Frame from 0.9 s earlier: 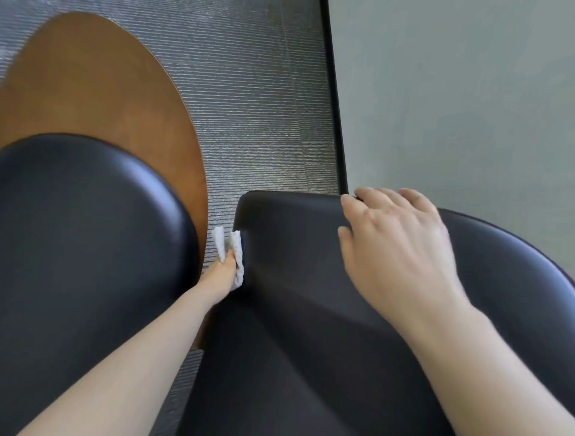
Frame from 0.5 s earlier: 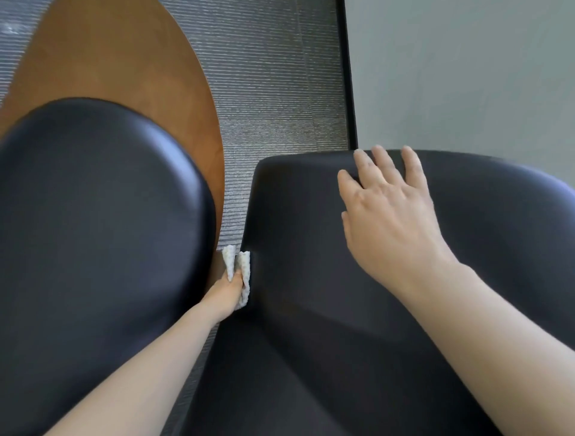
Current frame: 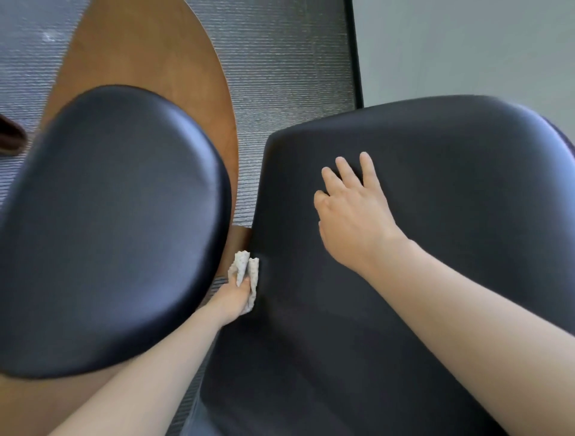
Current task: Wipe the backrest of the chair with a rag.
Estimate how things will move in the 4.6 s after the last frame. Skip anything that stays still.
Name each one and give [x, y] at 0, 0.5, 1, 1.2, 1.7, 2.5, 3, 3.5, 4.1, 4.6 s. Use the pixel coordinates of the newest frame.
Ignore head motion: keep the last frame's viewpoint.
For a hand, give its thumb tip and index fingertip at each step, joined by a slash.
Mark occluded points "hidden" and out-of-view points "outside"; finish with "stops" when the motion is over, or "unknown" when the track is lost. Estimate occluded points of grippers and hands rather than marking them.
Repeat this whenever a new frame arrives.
white patterned rag: [246, 277] [234, 306] [227, 328] [219, 347] [214, 366] [226, 400] [217, 419] [220, 423] outside hidden
left hand: [256, 267]/[258, 259] [236, 290]/[231, 298] [233, 330]/[234, 316] [225, 349]/[226, 331] [217, 373]/[216, 357] [227, 379]/[228, 378] [207, 373]/[219, 404] [202, 365]/[211, 401] [218, 419]/[228, 413] outside
right hand: [320, 218]/[316, 187] [310, 233]/[313, 215] [272, 349]/[280, 341] [267, 369]/[273, 352] outside/[253, 419] outside outside outside outside unknown

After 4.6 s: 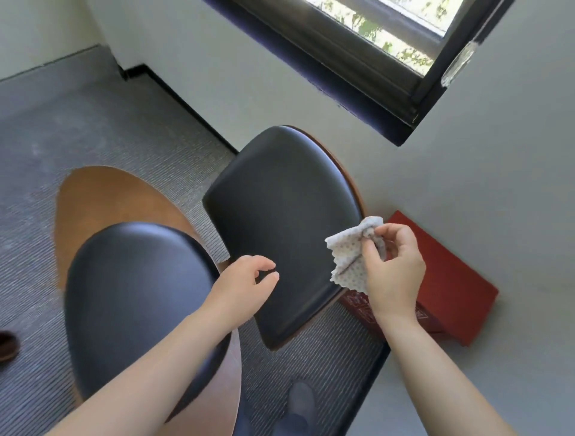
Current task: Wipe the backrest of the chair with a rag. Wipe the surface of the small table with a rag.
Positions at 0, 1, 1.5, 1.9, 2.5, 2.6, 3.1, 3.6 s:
white patterned rag: [352, 253] outside hidden hidden hidden hidden outside outside
right hand: [368, 238]/[374, 235] [9, 277]/outside unknown

